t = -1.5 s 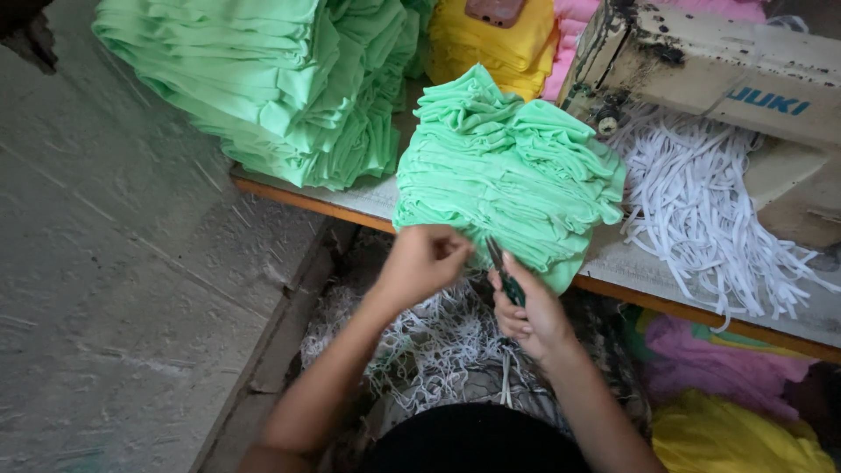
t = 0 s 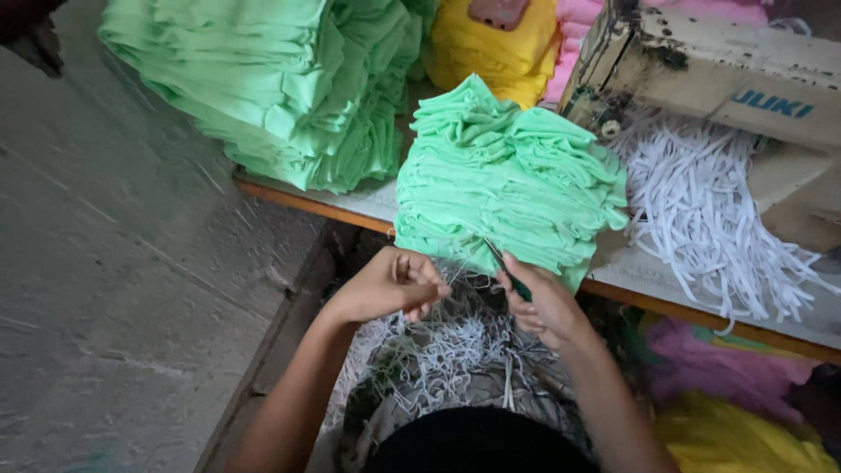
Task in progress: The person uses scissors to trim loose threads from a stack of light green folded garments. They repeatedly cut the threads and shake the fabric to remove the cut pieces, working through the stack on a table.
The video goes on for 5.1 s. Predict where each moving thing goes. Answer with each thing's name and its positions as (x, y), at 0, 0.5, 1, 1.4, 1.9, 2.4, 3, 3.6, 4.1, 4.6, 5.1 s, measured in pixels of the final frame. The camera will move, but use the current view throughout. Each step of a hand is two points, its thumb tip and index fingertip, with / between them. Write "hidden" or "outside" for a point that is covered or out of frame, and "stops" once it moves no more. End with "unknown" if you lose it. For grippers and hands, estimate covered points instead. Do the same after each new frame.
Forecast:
dark green thread snips: (509, 271) (509, 273) (510, 273) (500, 295) (481, 288) (480, 281) (476, 280) (506, 299) (507, 284) (497, 297) (504, 291)
left hand: (442, 292)/(443, 292) (436, 292)/(438, 292) (434, 279)/(442, 280) (448, 259)/(451, 283) (442, 269)/(433, 290) (440, 273)/(433, 291) (444, 277)/(438, 298) (462, 274)/(464, 276) (464, 266)/(464, 264) (464, 286)/(466, 296) (419, 237)/(388, 219)
right hand: (506, 253)/(502, 286) (508, 255)/(502, 289) (510, 254)/(502, 288) (501, 272)/(493, 307) (481, 269)/(473, 302) (480, 261)/(474, 295) (478, 264)/(472, 295) (508, 277)/(497, 310) (513, 258)/(502, 292) (499, 278)/(492, 312) (505, 270)/(496, 303)

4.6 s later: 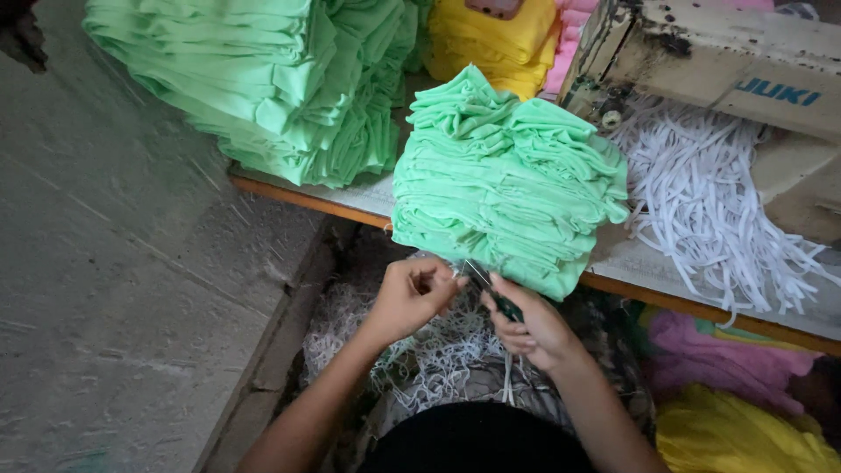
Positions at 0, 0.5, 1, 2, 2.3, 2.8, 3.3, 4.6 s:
dark green thread snips: (493, 290) (500, 284) (451, 276) (463, 286) (511, 315) (494, 319) (489, 298) (567, 349)
left hand: (459, 279)/(460, 290) (413, 230)/(381, 212) (372, 227)/(380, 241) (413, 254)/(429, 260) (465, 251)/(466, 297) (453, 295)/(441, 325) (444, 294)/(441, 323) (507, 283)/(480, 264)
right hand: (494, 270)/(488, 305) (501, 263)/(491, 296) (450, 256)/(454, 293) (466, 268)/(461, 304) (513, 299)/(505, 333) (491, 304)/(490, 337) (485, 276)/(483, 313) (556, 325)/(559, 361)

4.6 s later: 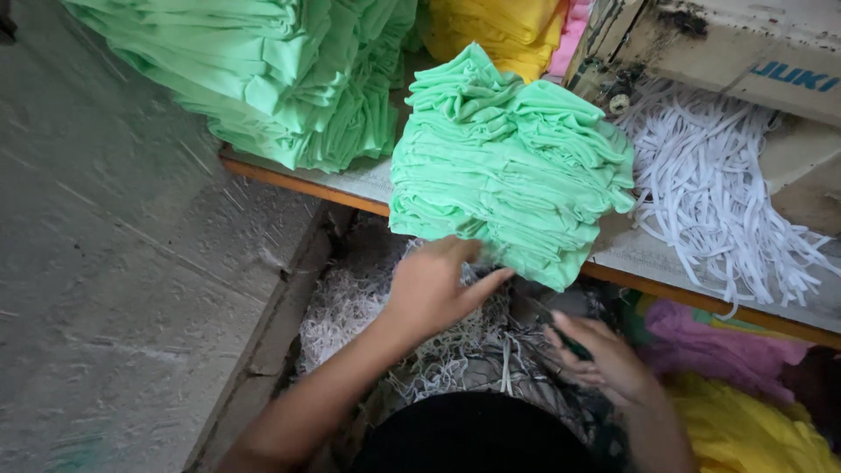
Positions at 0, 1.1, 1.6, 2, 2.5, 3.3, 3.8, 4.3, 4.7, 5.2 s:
dark green thread snips: (566, 340) (518, 273) (518, 272) (538, 284) (511, 265) (524, 292) (539, 280) (528, 298) (550, 269) (510, 291)
left hand: (508, 274)/(480, 254) (463, 281)/(464, 302) (476, 284)/(468, 307) (489, 248)/(486, 247) (478, 265)/(476, 270) (481, 262)/(481, 264) (498, 265)/(486, 253) (487, 264)/(484, 260) (499, 255)/(497, 250) (474, 260)/(470, 258)
right hand: (556, 317)/(558, 353) (519, 252)/(510, 288) (517, 253)/(512, 287) (539, 263)/(532, 300) (510, 245)/(505, 281) (521, 270)/(516, 304) (540, 260)/(528, 297) (527, 276)/(518, 311) (547, 236)/(542, 283) (507, 273)/(506, 312)

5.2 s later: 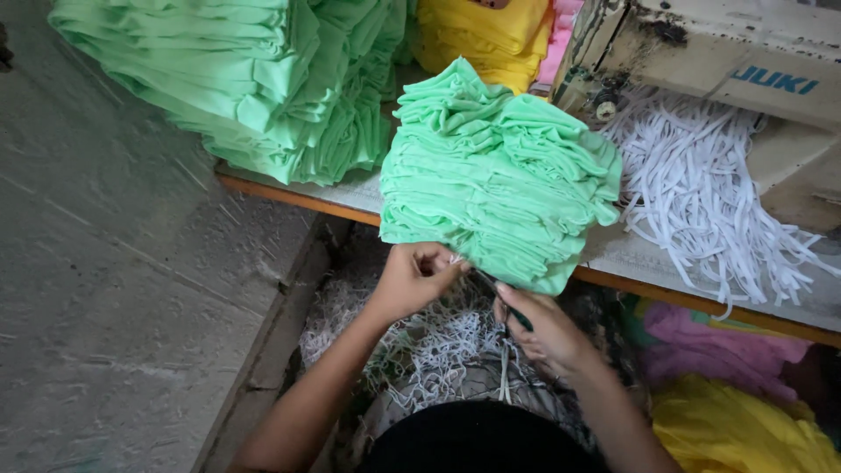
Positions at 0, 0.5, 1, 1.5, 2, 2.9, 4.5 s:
dark green thread snips: (505, 298) (508, 292) (499, 297) (522, 314) (492, 306) (489, 314) (565, 333)
left hand: (468, 268)/(464, 267) (467, 274)/(462, 273) (469, 281)/(463, 282) (462, 258)/(460, 296) (453, 300)/(446, 334) (442, 273)/(437, 286) (422, 267)/(427, 201)
right hand: (501, 281)/(501, 319) (503, 272)/(496, 309) (498, 273)/(490, 308) (520, 299)/(509, 333) (488, 284)/(480, 321) (490, 296)/(481, 332) (562, 314)/(539, 340)

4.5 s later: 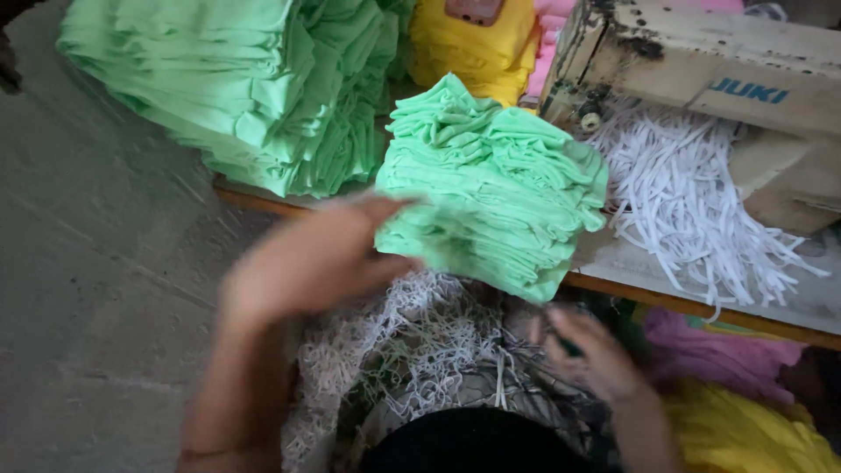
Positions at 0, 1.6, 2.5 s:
dark green thread snips: (560, 335) hidden (676, 170)
bundle of light green folded garments: (495, 163) (495, 163) (531, 133)
right hand: (556, 316)/(535, 342) (598, 153)/(616, 169) (617, 139)/(669, 164)

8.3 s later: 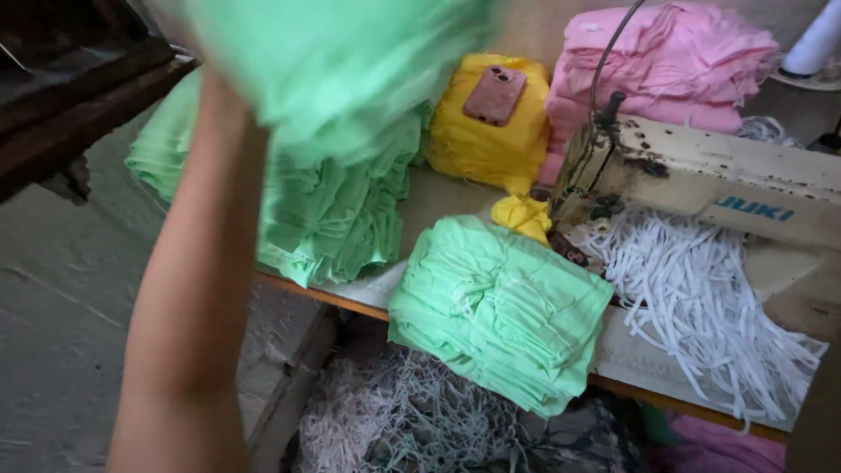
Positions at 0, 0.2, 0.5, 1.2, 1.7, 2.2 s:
dark green thread snips: hidden (819, 228) (599, 300) (573, 300) (578, 309) (618, 274)
bundle of light green folded garments: (344, 59) (249, 92) (227, 96) (223, 94) (237, 89) (277, 80)
left hand: (536, 47)/(507, 33) (479, 52)/(456, 40) (372, 167)/(363, 154) (169, 118)/(170, 80) (185, 146)/(146, 94) (269, 91)/(259, 68)

